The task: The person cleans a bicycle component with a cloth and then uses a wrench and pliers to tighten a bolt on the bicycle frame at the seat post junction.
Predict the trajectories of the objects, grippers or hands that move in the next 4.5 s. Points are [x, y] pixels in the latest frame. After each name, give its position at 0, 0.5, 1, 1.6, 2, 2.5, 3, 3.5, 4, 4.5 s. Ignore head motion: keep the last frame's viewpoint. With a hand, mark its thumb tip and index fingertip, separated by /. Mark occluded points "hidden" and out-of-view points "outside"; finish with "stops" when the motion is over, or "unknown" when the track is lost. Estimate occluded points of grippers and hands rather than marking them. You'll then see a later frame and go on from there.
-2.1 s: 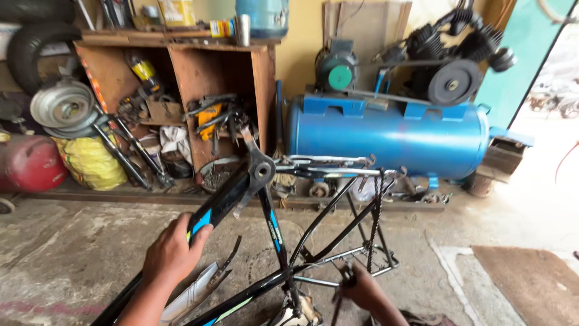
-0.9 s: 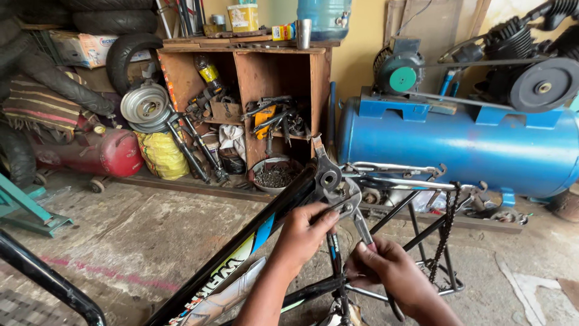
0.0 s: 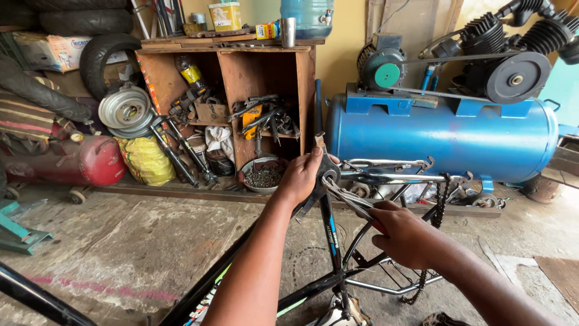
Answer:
red-handled slip-joint pliers: [362, 208] [359, 197] [385, 211] [351, 219] [347, 225] [353, 222] [372, 214] [357, 229] [360, 232] [375, 224]
left hand: [318, 148]/[336, 164] [317, 148]/[335, 165] [318, 153]/[324, 166] [314, 152]/[317, 166] [315, 152]/[314, 169] [310, 152]/[314, 167] [316, 154]/[318, 171] [314, 179]/[310, 167] [345, 198]/[338, 201] [348, 190]/[359, 191]
right hand: [373, 237]/[368, 215] [384, 215]/[366, 199] [372, 237]/[359, 219] [350, 224]/[323, 215] [334, 248]/[333, 235] [342, 245]/[346, 223] [382, 242]/[370, 218] [347, 247]/[352, 212] [357, 248]/[365, 215] [391, 248]/[382, 234]

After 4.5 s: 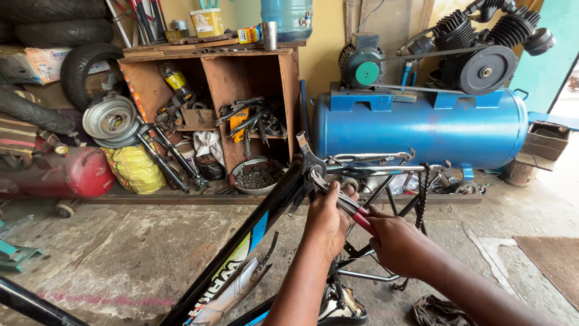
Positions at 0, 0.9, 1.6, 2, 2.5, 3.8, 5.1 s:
red-handled slip-joint pliers: [355, 211] [349, 199] [364, 210] [417, 305] outside [405, 307] [405, 307]
flat silver double-ended wrench: hidden hidden outside outside outside outside [316, 228]
left hand: [333, 184]/[343, 184] [282, 139]/[303, 141] [301, 150]/[311, 153] [347, 200]/[324, 180] [459, 301]/[450, 275] [448, 306]/[435, 292] [291, 148]/[296, 150]
right hand: [375, 236]/[367, 224] [374, 231]/[372, 214] [379, 241]/[371, 200] outside/[403, 322] outside outside/[485, 323] [306, 238]/[304, 244]

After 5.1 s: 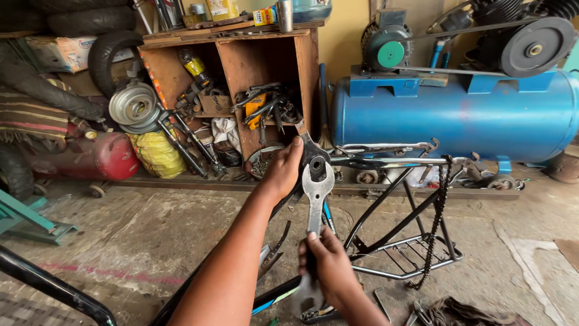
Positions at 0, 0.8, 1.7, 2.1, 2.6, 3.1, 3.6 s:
flat silver double-ended wrench: [314, 226] [292, 217] [298, 215] [307, 214] [316, 213] [325, 278] hidden
left hand: [297, 141]/[304, 142] [304, 146]/[300, 140] [306, 147]/[304, 142] [306, 148]/[304, 143] [305, 148]/[302, 143] [320, 170]/[294, 141] [319, 174]/[288, 155]
right hand: [310, 234]/[307, 239] [291, 221]/[278, 230] [295, 219]/[286, 233] [304, 218]/[299, 235] [313, 214]/[313, 232] [324, 276]/[320, 276] [361, 314]/[358, 312]

